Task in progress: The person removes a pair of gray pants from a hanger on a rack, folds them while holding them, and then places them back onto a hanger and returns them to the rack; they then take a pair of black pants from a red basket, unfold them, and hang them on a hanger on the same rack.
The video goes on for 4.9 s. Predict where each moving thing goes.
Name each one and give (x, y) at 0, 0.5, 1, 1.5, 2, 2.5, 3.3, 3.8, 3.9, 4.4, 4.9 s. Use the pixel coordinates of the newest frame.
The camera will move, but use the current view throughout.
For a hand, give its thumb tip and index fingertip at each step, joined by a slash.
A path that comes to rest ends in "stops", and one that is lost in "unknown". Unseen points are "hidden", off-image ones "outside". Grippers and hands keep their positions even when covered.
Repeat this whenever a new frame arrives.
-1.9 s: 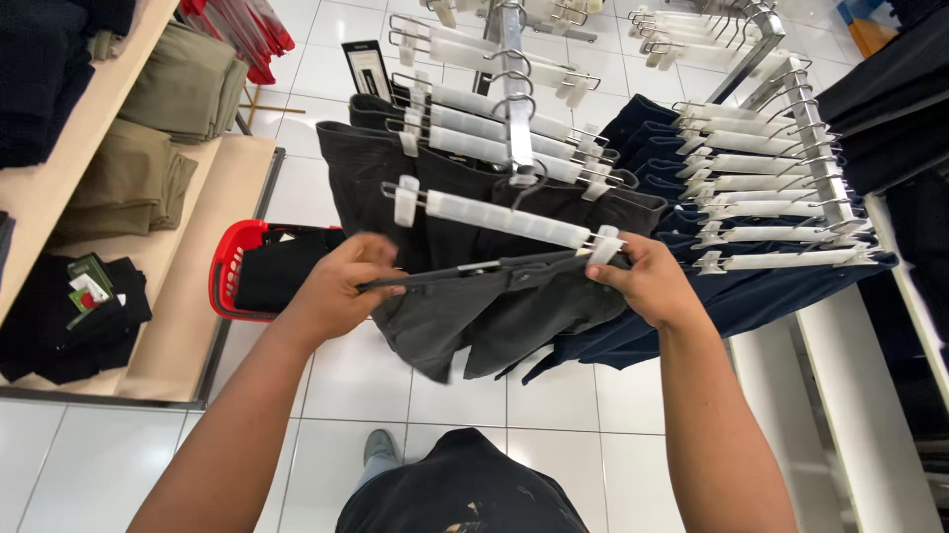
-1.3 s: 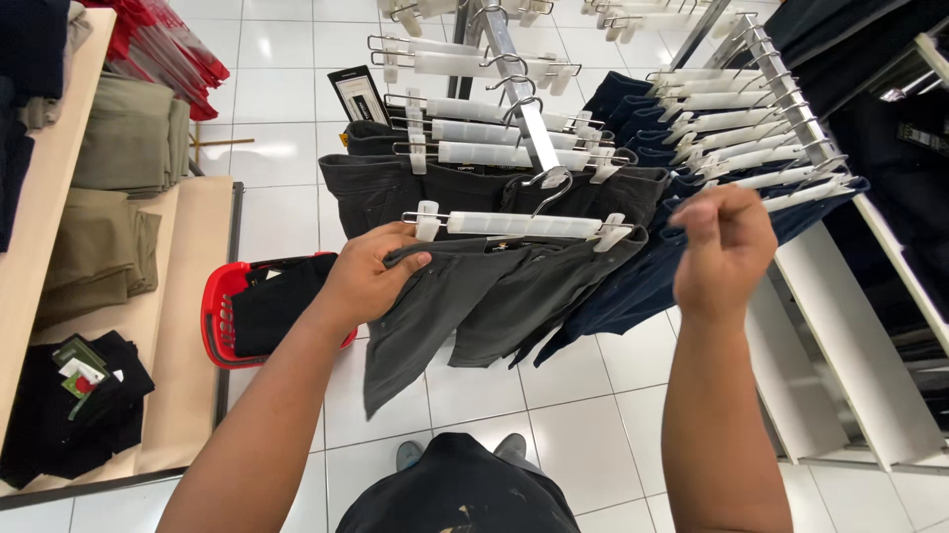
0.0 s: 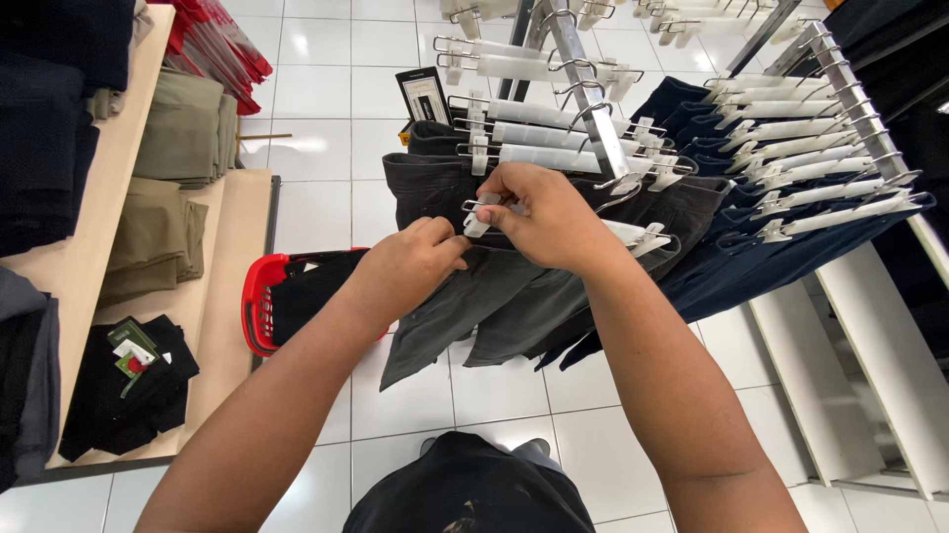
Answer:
gray pants: (497, 296) (501, 300) (506, 293) (516, 302) (518, 276) (595, 296) (600, 284) (571, 285) (556, 282) (509, 303) (502, 301)
white clip hanger: (571, 230) (572, 229) (576, 224) (581, 224) (607, 223) (569, 217) (587, 222) (587, 222) (587, 222) (580, 222) (576, 221)
left hand: (467, 269)/(459, 257) (467, 254)/(458, 256) (461, 237)/(463, 234) (470, 234)/(446, 230) (664, 286)/(655, 282) (697, 243)/(684, 227) (643, 259)/(642, 251) (478, 258)/(466, 239) (473, 261)/(466, 246) (468, 257)/(466, 256) (458, 240)/(452, 238)
right hand: (477, 214)/(485, 207) (481, 211)/(486, 211) (480, 217)/(488, 215) (483, 247)/(486, 198) (683, 268)/(716, 228) (668, 251)/(674, 243) (679, 240)/(686, 230) (732, 248)/(722, 262) (621, 310)/(627, 309) (484, 244)/(480, 231) (471, 243)/(476, 194)

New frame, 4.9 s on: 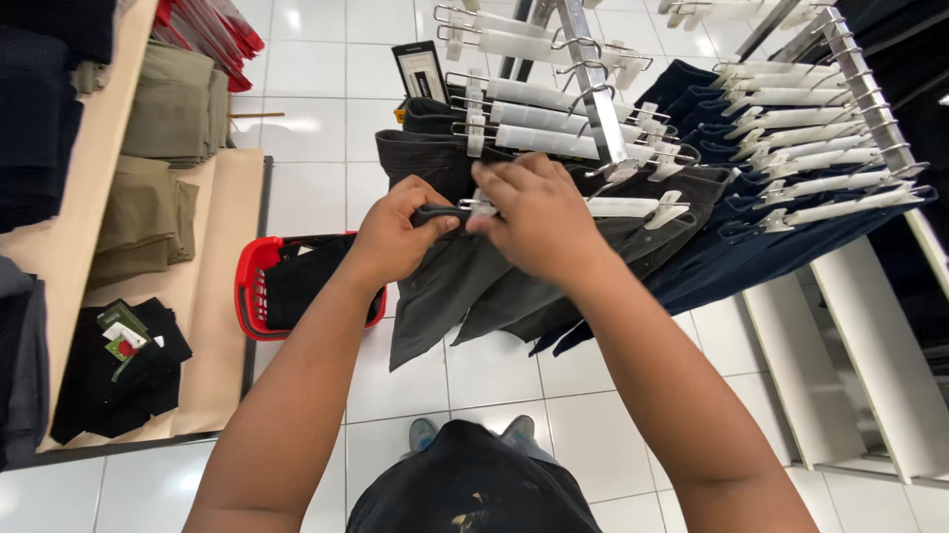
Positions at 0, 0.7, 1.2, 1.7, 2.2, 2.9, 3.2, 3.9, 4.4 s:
gray pants: (501, 289) (535, 275) (529, 276) (515, 281) (541, 326) (619, 466) (642, 448) (704, 446) (774, 489)
left hand: (457, 226)/(451, 223) (529, 388)/(507, 397) (531, 309)/(530, 297) (518, 341)/(519, 346) (498, 434)/(491, 455) outside outside outside/(648, 528) outside/(745, 513)
right hand: (471, 228)/(476, 177) (616, 322)/(652, 285) (641, 289)/(630, 299) (633, 349)/(624, 356) (621, 459)/(609, 465) outside outside/(735, 516) (823, 517)/outside outside/(866, 491)

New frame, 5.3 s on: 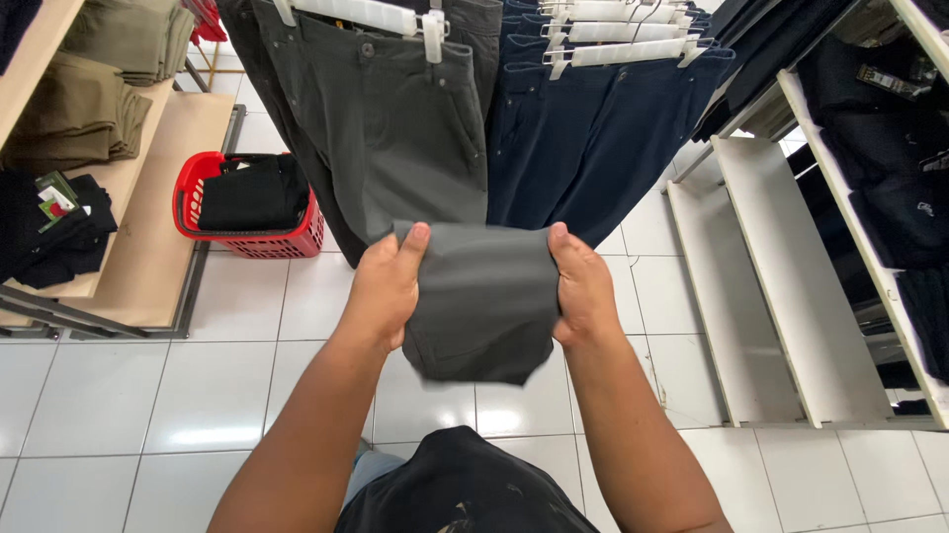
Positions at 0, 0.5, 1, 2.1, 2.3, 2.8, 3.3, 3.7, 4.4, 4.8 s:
gray pants: (430, 192) (435, 184) (423, 178) (409, 165) (415, 157) (418, 171) (419, 138) (420, 143) (383, 177) (360, 193)
left hand: (412, 235)/(412, 278) (401, 312)/(419, 244) (449, 278)/(441, 307) (417, 227)/(435, 252) (419, 238)/(433, 257) (354, 306)/(352, 305) (337, 160)/(322, 143) (310, 154)/(317, 161) (292, 277)/(296, 291) (226, 224)/(247, 255)
right hand: (556, 233)/(537, 251) (547, 337)/(535, 242) (509, 278)/(518, 329) (560, 222)/(551, 237) (525, 237)/(522, 237) (510, 275)/(515, 274) (373, 197)/(367, 188) (416, 185)/(419, 179) (437, 276)/(430, 292) (466, 221)/(455, 250)

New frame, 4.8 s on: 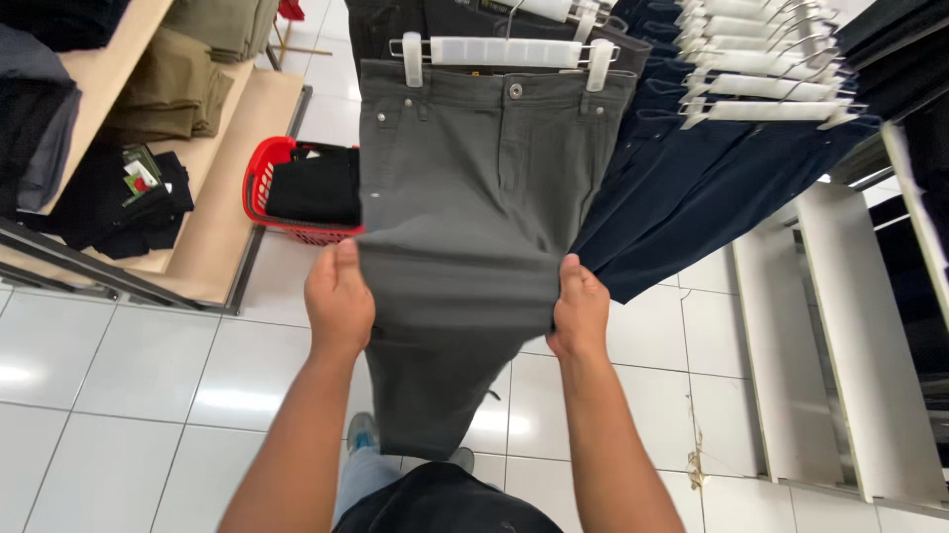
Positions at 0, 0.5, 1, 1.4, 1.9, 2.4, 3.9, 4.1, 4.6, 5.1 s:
gray pants: (474, 230) (453, 216) (415, 201) (357, 191) (367, 200) (382, 197) (441, 210) (457, 216) (460, 208) (459, 199)
left hand: (345, 252)/(358, 282) (360, 274)/(358, 224) (337, 255)/(338, 284) (242, 220)/(291, 192) (256, 284)/(280, 214) (294, 253)/(296, 289) (361, 231)/(413, 227) (402, 295)/(423, 249) (421, 274)/(419, 304) (404, 275)/(409, 213)
right hand: (574, 267)/(558, 296) (551, 354)/(516, 305) (475, 299)/(462, 327) (491, 293)/(458, 299) (415, 369)/(436, 309) (435, 312)/(427, 334) (529, 283)/(516, 224) (522, 301)/(519, 276) (524, 277)/(520, 286) (502, 305)/(507, 242)

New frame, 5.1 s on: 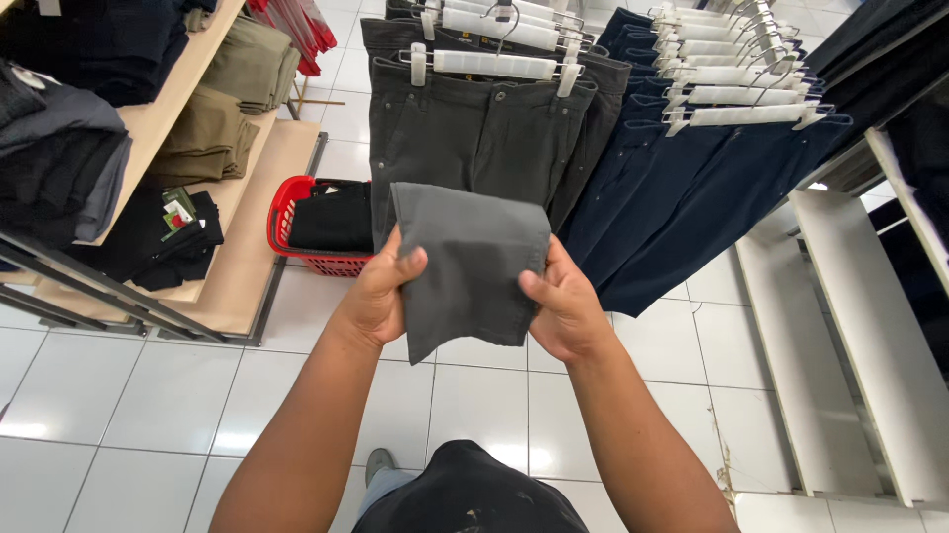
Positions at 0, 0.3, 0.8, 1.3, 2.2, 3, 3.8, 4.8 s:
gray pants: (474, 192) (476, 185) (473, 190) (454, 210) (489, 217) (479, 226) (473, 236) (471, 195)
white clip hanger: (494, 65) (494, 65) (494, 65) (494, 65) (494, 65) (494, 65) (494, 65) (509, 86)
left hand: (431, 257)/(432, 209) (439, 259)/(450, 264) (413, 249)/(430, 273) (403, 320)/(408, 332) (401, 193)/(394, 192) (385, 272)/(375, 274) (366, 277)/(356, 267) (417, 95)/(415, 74)
right hand: (517, 281)/(518, 230) (535, 252)/(536, 229) (539, 237)/(533, 255) (478, 330)/(474, 334) (536, 214)/(550, 213) (561, 292)/(563, 287) (592, 284)/(603, 277) (421, 66)/(419, 44)

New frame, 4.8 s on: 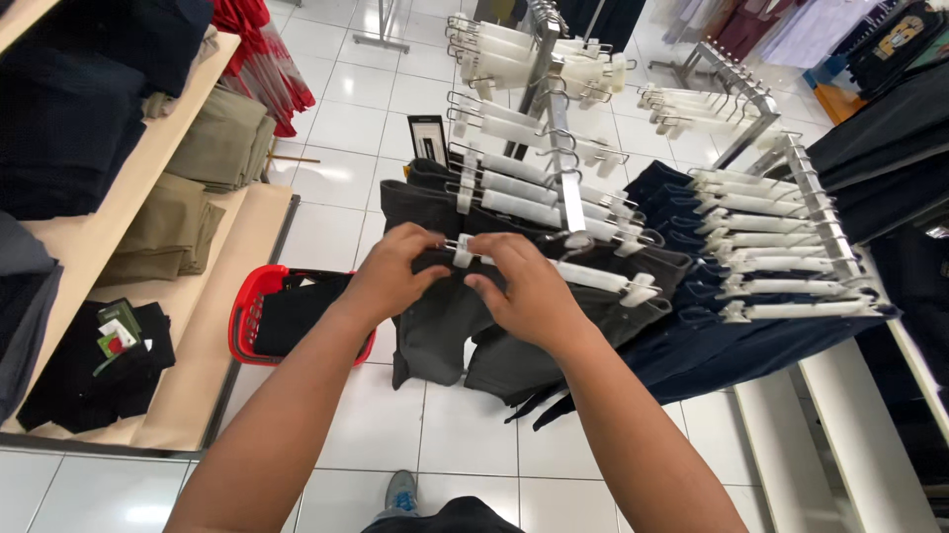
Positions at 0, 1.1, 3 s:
gray pants: (482, 333) (480, 314) (485, 323)
white clip hanger: (556, 269) (498, 276) (498, 276)
left hand: (448, 277)/(446, 251) (596, 344)/(599, 338) (395, 521)/(380, 519)
right hand: (471, 283)/(468, 254) (641, 322)/(678, 296) (625, 486)/(630, 493)

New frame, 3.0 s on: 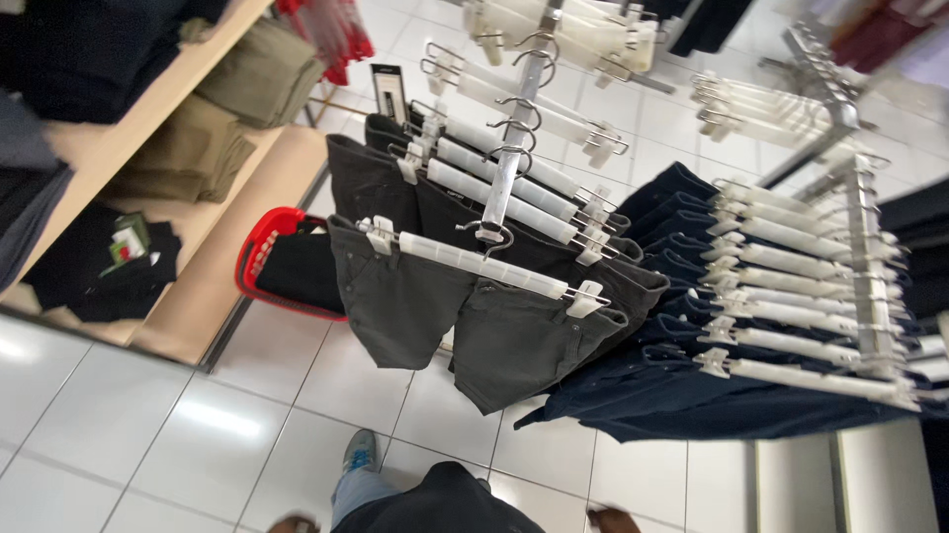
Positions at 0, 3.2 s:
white clip hanger: (519, 107) (656, 133)
right hand: (579, 515)/(584, 523) (714, 168)/(717, 164)

